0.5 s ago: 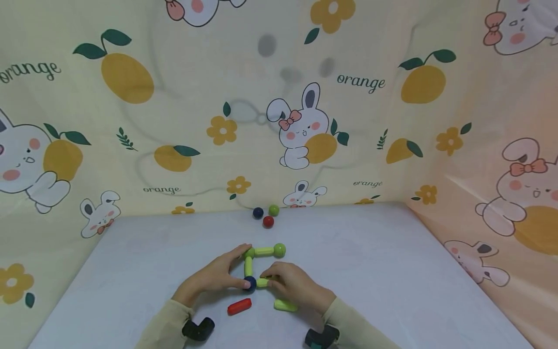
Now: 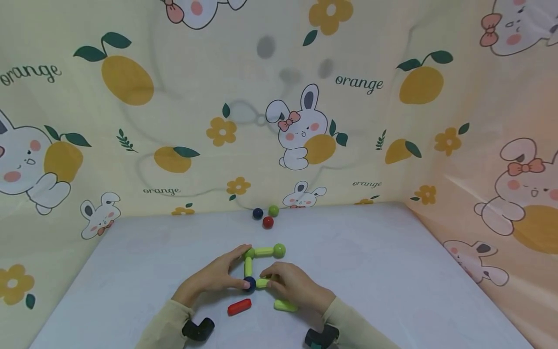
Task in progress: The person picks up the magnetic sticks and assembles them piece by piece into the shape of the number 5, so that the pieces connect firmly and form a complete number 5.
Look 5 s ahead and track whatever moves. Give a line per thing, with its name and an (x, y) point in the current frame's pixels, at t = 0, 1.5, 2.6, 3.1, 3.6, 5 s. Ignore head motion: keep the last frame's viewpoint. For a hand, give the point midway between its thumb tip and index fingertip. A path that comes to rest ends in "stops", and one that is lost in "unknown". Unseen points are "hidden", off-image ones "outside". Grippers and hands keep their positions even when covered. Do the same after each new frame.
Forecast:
green magnetic ball: (274, 210) (274, 210) (274, 210) (274, 210) (274, 210) (284, 220)
left hand: (257, 263) (259, 274) stops
right hand: (268, 281) (271, 280) (282, 249) (283, 228) (282, 212) (287, 220)

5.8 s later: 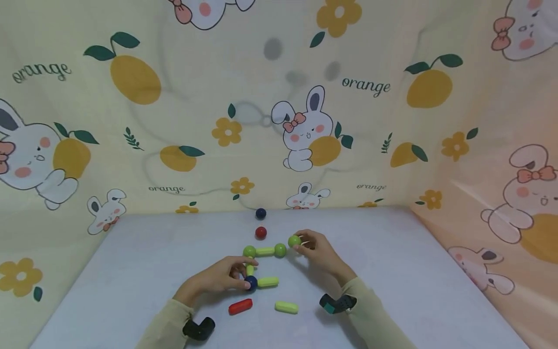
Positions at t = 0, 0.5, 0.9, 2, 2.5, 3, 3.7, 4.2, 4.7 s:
green magnetic ball: (295, 242) (293, 252) (289, 262) (286, 279) (285, 279) (284, 277) (282, 272) stops
right hand: (298, 241) (296, 252) (293, 263) (290, 280) (290, 280) (289, 278) (287, 272) (287, 270) (286, 263)

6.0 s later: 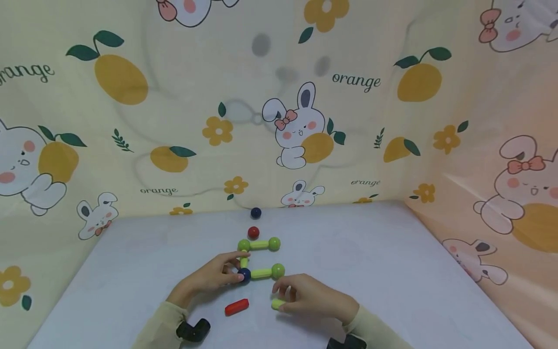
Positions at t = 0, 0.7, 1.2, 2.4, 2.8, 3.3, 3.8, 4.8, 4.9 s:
light green magnetic stick: (281, 305) (283, 302) (286, 293) (282, 289) stops
right hand: (281, 302) (284, 301) (287, 289) (285, 284) (285, 284) (285, 282) (284, 284) (287, 279) (288, 277)

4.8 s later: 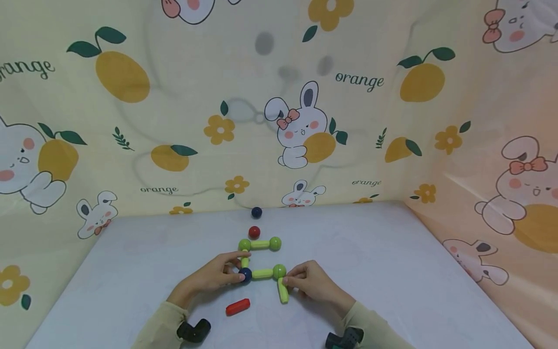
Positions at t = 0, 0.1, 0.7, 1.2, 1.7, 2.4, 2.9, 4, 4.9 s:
red magnetic ball: (255, 232) (255, 232) (255, 232) (255, 232) (255, 232) (254, 232) (252, 231) (246, 248) (274, 283)
left hand: (253, 266) (254, 266) (253, 266) (249, 259) (252, 232) (261, 231) (259, 229) (255, 247) (283, 284)
right hand: (288, 279) (289, 277) (285, 268) stops

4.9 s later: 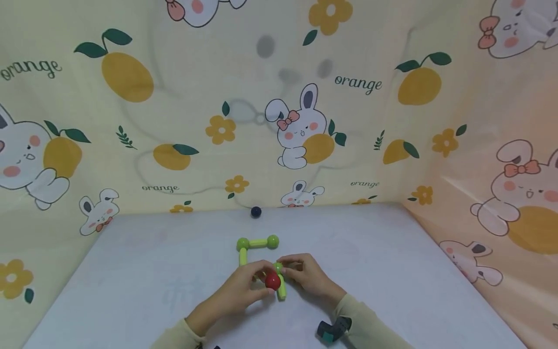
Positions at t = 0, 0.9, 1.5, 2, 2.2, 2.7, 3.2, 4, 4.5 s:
red magnetic ball: (273, 281) (280, 305) stops
left hand: (281, 281) (287, 307) (282, 311) (282, 309) (282, 306) (257, 270) (242, 258) (237, 273) (238, 290)

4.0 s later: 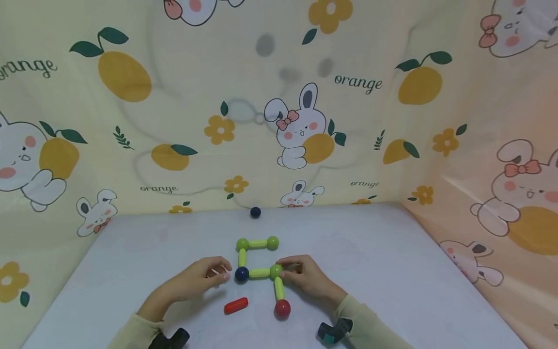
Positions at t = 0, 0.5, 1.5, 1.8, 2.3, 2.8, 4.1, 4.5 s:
red magnetic stick: (236, 305) (236, 305) (236, 306) (236, 304) (244, 301) (260, 309) (263, 313) (262, 313)
left hand: (237, 274) (237, 292) (239, 305) (239, 307) (247, 303) (262, 311) (264, 312) (261, 295)

